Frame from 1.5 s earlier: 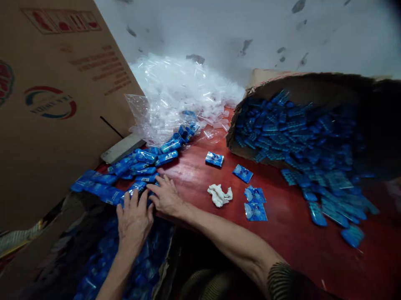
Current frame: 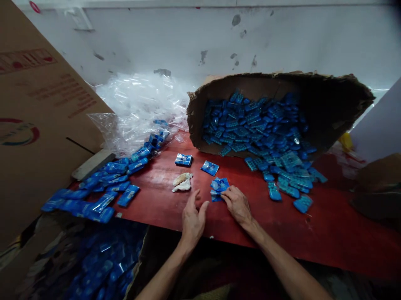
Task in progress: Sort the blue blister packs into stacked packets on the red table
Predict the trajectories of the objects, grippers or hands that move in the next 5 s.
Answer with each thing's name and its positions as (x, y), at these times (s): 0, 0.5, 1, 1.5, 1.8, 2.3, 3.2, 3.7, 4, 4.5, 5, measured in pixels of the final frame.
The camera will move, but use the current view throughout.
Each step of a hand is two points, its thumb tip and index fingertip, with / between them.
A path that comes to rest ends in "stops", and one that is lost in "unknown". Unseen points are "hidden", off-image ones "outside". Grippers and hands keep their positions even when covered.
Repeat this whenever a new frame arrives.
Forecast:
blue printed sleeve: (217, 196) (219, 201) (217, 205) (219, 204) (222, 205) (220, 202) (218, 207) (215, 208) (219, 210) stops
blue blister pack: hidden hidden hidden hidden (253, 164) (253, 162) (243, 178) (245, 181) (239, 202) (239, 210) (238, 216)
left hand: (207, 200)/(201, 189) (218, 197)/(215, 199) (220, 199)/(219, 204) (218, 200)/(218, 203) (219, 200)/(220, 202) (213, 197)/(212, 205) (213, 203)/(213, 209) (208, 205)/(211, 214) (212, 206)/(214, 214) (212, 208)/(213, 214) (211, 211)/(213, 216)
right hand: (222, 195)/(219, 196) (223, 192)/(221, 195) (222, 197)/(224, 206) (224, 199)/(224, 197) (225, 199)/(228, 191) (248, 167)/(250, 163) (235, 181)/(236, 175) (243, 180)/(242, 176) (244, 196)/(238, 185) (242, 212)/(244, 196) (240, 217)/(247, 204)

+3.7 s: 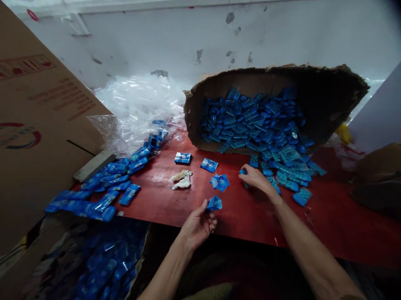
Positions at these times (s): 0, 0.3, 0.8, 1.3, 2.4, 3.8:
blue printed sleeve: (214, 203) (219, 205) (217, 206) (217, 207) (217, 209) (218, 213)
blue blister pack: (244, 176) (236, 195) (236, 202) (236, 207) (232, 214) (223, 218)
left hand: (208, 200)/(211, 209) (211, 202)/(214, 209) (211, 203)/(213, 209) (210, 206)/(213, 211) (209, 206)/(213, 211) (221, 216)/(226, 210)
right hand: (242, 176)/(241, 172) (242, 190)/(237, 180) (240, 205)/(242, 190) (238, 210)/(245, 197) (233, 222)/(241, 207) (230, 224)/(227, 200)

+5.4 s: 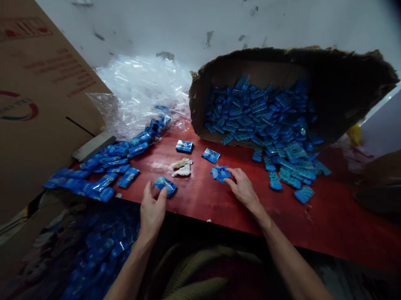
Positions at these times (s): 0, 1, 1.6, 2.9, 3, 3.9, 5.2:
crumpled white cloth: (182, 167) (203, 173) (203, 177) (192, 177) stops
blue printed sleeve: (165, 186) (156, 182) stops
blue printed sleeve: (221, 173) (217, 169) (217, 169) (216, 178) (218, 178) (225, 183) hidden
blue blister pack: (165, 186) (156, 182) stops
left hand: (169, 188)/(159, 180) (203, 180)/(201, 172) (198, 183)/(202, 170) (218, 181)/(218, 185) (218, 181)/(218, 185) (226, 182)/(225, 184) unknown
right hand: (225, 180)/(224, 171) (208, 178)/(205, 170) (204, 182)/(197, 182) (219, 179)/(215, 176) (219, 180)/(216, 178) (230, 179)/(230, 187) (231, 137)/(227, 131)

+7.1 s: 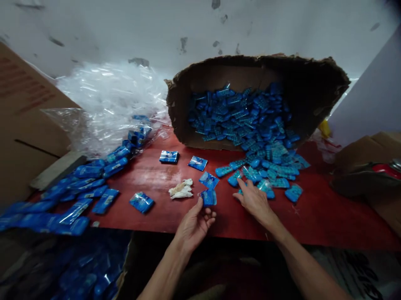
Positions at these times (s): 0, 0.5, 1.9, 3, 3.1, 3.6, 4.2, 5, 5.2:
blue printed sleeve: (208, 197) (204, 205) (200, 207) (200, 208) (201, 208) (201, 210) stops
blue blister pack: (243, 191) (236, 198) (225, 210) (225, 212) (224, 212) (223, 217) stops
left hand: (203, 198)/(205, 205) (197, 206)/(201, 215) (193, 208)/(198, 212) (193, 210)/(197, 216) (193, 210)/(197, 216) (194, 209)/(198, 214) (193, 209)/(198, 214) (192, 209)/(196, 211) (193, 209)/(197, 210)
right hand: (237, 194)/(238, 181) (239, 191)/(241, 191) (230, 214)/(232, 203) (233, 218)/(235, 205) (231, 219)/(234, 207) (230, 221)/(231, 209) stops

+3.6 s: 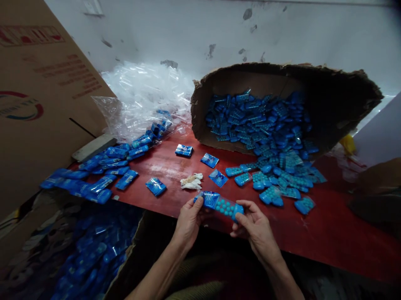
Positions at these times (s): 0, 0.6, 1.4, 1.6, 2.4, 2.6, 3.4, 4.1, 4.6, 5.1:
blue printed sleeve: (209, 200) (209, 199) (209, 200) (209, 200) (211, 200) (213, 200) (219, 196) (224, 199) (222, 199) (217, 197)
blue blister pack: (229, 209) (230, 208) (229, 209) (229, 209) (229, 211) (228, 211) (225, 202) (226, 206) (226, 204) (221, 201)
left hand: (204, 197)/(206, 203) (203, 197)/(206, 203) (202, 197)/(205, 200) (203, 197)/(206, 199) (209, 198)/(211, 199) (210, 196)/(213, 198) (218, 196)/(222, 199) (225, 201)/(235, 201) (225, 200)/(235, 202) (223, 203)/(232, 203)
right hand: (237, 213)/(238, 204) (236, 213)/(238, 204) (236, 213)/(237, 204) (236, 213)/(237, 205) (233, 216)/(236, 208) (232, 217)/(236, 208) (229, 206)/(230, 201) (229, 220)/(228, 186) (230, 212)/(229, 190) (224, 211)/(222, 192)

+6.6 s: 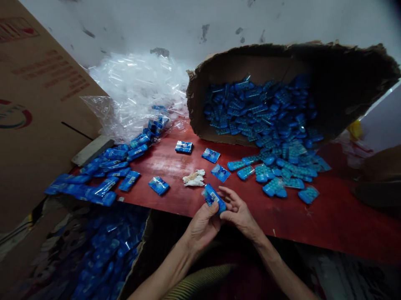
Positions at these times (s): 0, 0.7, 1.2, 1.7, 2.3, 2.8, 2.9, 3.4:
crumpled white cloth: (194, 178) (194, 178) (194, 178) (194, 178) (192, 179) (196, 185) (198, 188) (183, 184)
left hand: (219, 202)/(226, 202) (221, 202)/(228, 198) (222, 204)/(226, 201) (218, 202)/(226, 202) (127, 221)/(136, 215) (195, 190)/(197, 179) (195, 188)/(199, 181) (211, 191)/(208, 184)
right hand: (219, 217)/(220, 189) (224, 210)/(224, 188) (222, 212)/(223, 192) (222, 212)/(222, 193) (197, 184)/(196, 174) (199, 184)/(198, 186) (207, 181)/(206, 180) (220, 181)/(219, 183)

